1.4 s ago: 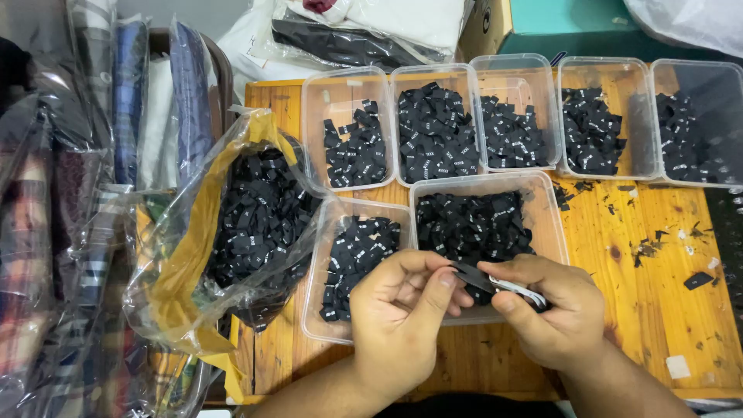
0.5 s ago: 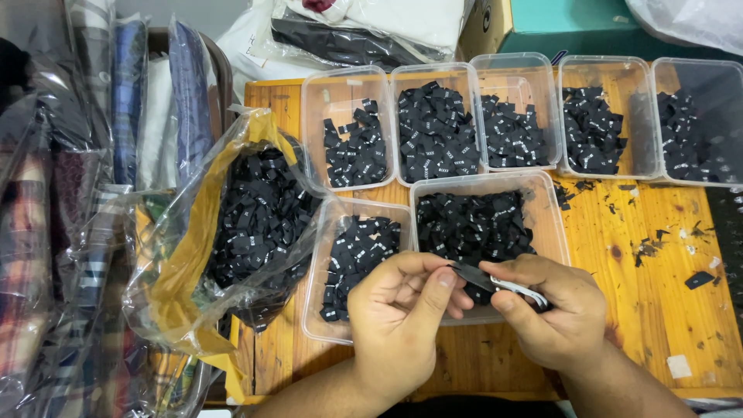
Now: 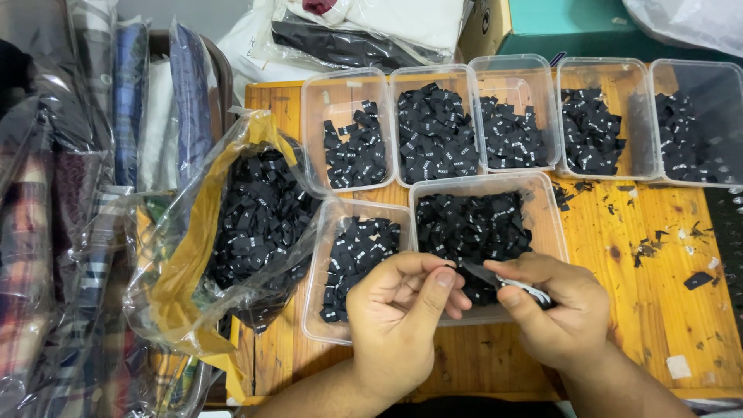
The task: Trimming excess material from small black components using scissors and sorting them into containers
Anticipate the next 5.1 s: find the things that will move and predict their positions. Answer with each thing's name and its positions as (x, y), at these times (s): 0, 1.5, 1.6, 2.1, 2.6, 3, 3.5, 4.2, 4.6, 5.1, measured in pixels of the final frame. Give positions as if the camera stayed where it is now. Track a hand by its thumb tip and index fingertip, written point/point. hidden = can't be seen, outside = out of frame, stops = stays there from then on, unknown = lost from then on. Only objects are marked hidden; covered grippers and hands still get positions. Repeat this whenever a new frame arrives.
thread snips: (504, 282) (563, 241) (564, 238) (553, 220) (554, 225) (552, 227) (558, 232) (538, 258) (536, 257) (552, 251)
small black label: (453, 267) (367, 264) hidden hidden hidden hidden hidden hidden hidden hidden
small black label: hidden hidden hidden hidden hidden (485, 245) (497, 262) (506, 266) (502, 254) (500, 258)
left hand: (448, 275)/(447, 269) (369, 268)/(369, 269) (364, 266)/(378, 258) (444, 265)/(458, 253) (455, 245)/(456, 253) (492, 258)/(482, 241) (501, 276)/(494, 269) (516, 283)/(507, 281) (507, 257)/(506, 269) (496, 263)/(490, 224)
right hand: (503, 293)/(493, 267) (567, 251)/(565, 228) (569, 250)/(568, 227) (550, 230)/(549, 206) (549, 239)/(549, 209) (553, 240)/(548, 212) (565, 242)/(548, 216) (515, 269)/(517, 267) (515, 264)/(514, 262) (525, 255)/(528, 254)

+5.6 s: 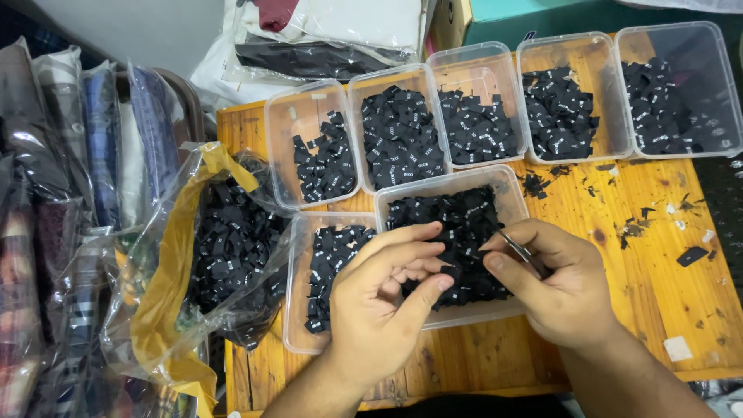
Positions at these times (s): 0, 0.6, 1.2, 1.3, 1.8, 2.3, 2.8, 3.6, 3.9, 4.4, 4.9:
thread snips: (519, 250) (514, 254) (499, 262) (498, 261) (491, 264) (479, 263) (479, 268) (475, 277) stops
small black label: (446, 271) (454, 271) (429, 271) (430, 270) (455, 269) (432, 266) (428, 271) (420, 271) stops
left hand: (446, 276)/(441, 247) (444, 276)/(449, 262) (424, 271)/(441, 261) (427, 274)/(440, 256) (454, 282)/(447, 272) (429, 271)/(434, 263) (430, 277)/(430, 275) (423, 279)/(421, 275) (423, 280)/(421, 274) (421, 283)/(422, 277) (421, 283)/(422, 280)
right hand: (491, 256)/(491, 254) (487, 267)/(488, 265) (476, 271)/(473, 268) (476, 271)/(475, 268) (469, 274)/(470, 272) (490, 281)/(466, 259) (487, 277)/(472, 264) (471, 288)/(460, 268) (469, 290)/(458, 270) stops

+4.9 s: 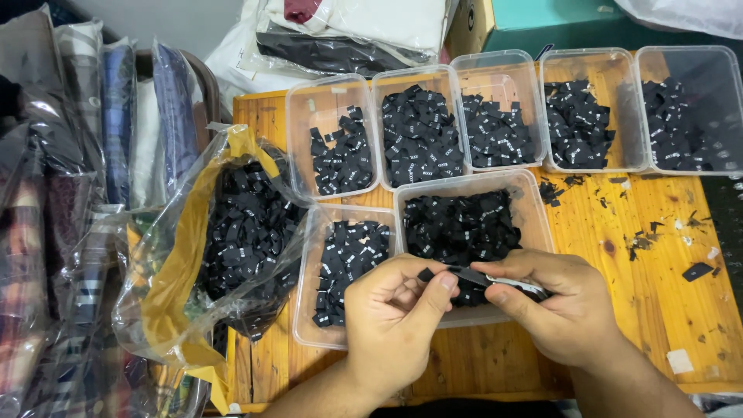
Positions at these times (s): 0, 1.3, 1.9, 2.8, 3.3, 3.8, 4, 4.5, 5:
thread snips: (496, 281) (508, 242) (517, 259) (717, 175) (720, 168) (520, 269) (512, 278) (521, 269) (521, 291)
small black label: (449, 269) (456, 267) (474, 278) hidden hidden hidden hidden hidden hidden
small black label: (425, 275) hidden hidden hidden (456, 272) (468, 281) (476, 282) (476, 277) (477, 289)
left hand: (448, 277)/(448, 275) (450, 282)/(455, 256) (469, 291)/(472, 269) (456, 281)/(465, 267) (461, 284)/(453, 246) (467, 292)/(466, 255) (472, 293)/(468, 252) (462, 283)/(464, 287) (470, 295)/(470, 271)
right hand: (488, 293)/(479, 271) (528, 257)/(507, 237) (494, 271)/(491, 268) (694, 153)/(692, 166) (703, 148)/(695, 169) (491, 278)/(485, 253) (481, 290)/(473, 264) (490, 275)/(486, 265) (484, 290)/(477, 279)

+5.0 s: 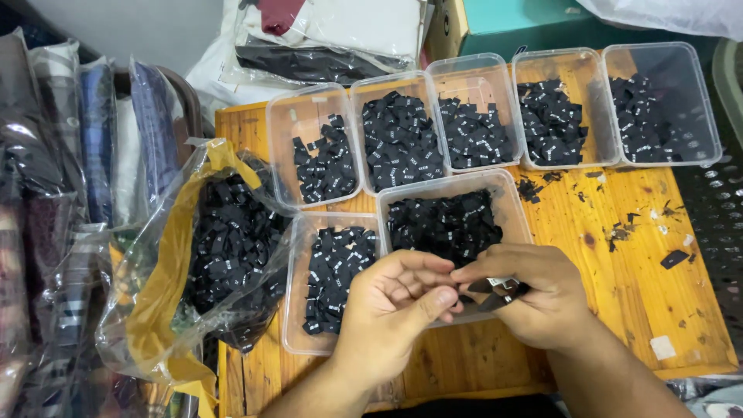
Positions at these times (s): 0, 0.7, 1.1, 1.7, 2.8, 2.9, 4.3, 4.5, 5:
thread snips: (499, 287) (492, 272) (490, 267) (473, 273) (469, 278) (469, 278) (490, 249) (493, 239) (490, 256)
small black label: (457, 287) (444, 271) (435, 266) (425, 265) (426, 270) (426, 270) (432, 260) (442, 254) (461, 253)
left hand: (451, 294)/(450, 270) (443, 281)/(439, 261) (431, 274)/(429, 266) (424, 272)/(424, 265) (425, 279)/(423, 274) (426, 279)/(424, 274) (421, 277)/(433, 248) (432, 288)/(437, 246) (446, 298)/(454, 248)
right hand: (465, 288)/(457, 278) (466, 282)/(456, 268) (485, 279)/(463, 261) (472, 284)/(459, 268) (463, 291)/(452, 274) (464, 291)/(452, 274) (505, 255)/(471, 247) (508, 255)/(473, 240) (469, 267)/(470, 270)

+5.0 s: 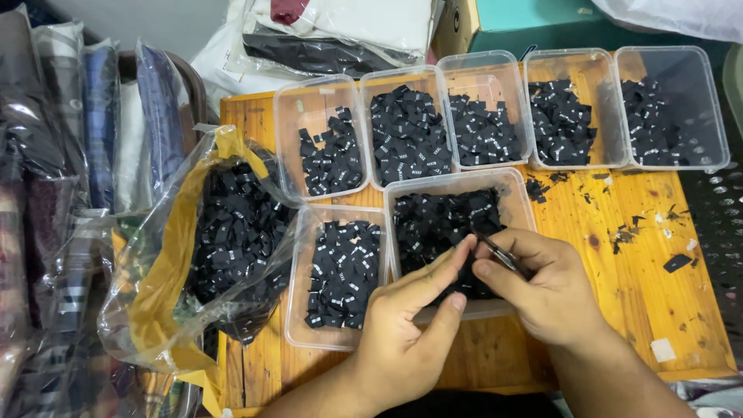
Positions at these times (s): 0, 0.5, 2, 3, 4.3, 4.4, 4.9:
thread snips: (500, 254) (493, 271) (478, 276) (479, 277) stops
small black label: (472, 250) (448, 276) (439, 264) (439, 265) (442, 271) stops
left hand: (458, 294)/(469, 244) (454, 282)/(449, 272) (433, 273)/(433, 263) (432, 272)/(433, 264) (438, 280)/(438, 272) stops
right hand: (479, 264)/(479, 267) (473, 281)/(469, 273) (476, 288)/(468, 268) stops

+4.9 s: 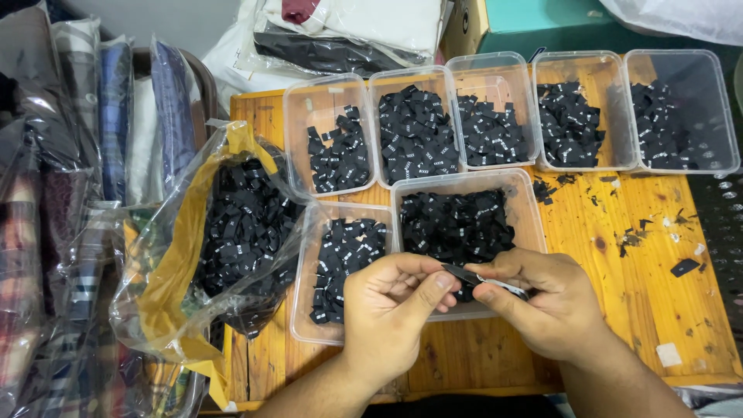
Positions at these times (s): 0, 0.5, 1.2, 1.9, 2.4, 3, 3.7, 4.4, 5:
thread snips: (484, 281) (490, 255) (487, 274) (486, 278) (485, 278) (486, 279) (485, 279) (486, 280) (492, 277)
left hand: (445, 279)/(442, 273) (446, 277)/(449, 258) (442, 272)/(446, 263) (443, 277)/(444, 267) stops
right hand: (478, 292)/(474, 272) (497, 273)/(493, 259) (487, 285)/(479, 265) (480, 291)/(480, 270) (479, 292)/(481, 272) (479, 292)/(483, 275) (479, 291)/(481, 274) (479, 291)/(482, 274) (486, 285)/(485, 272)

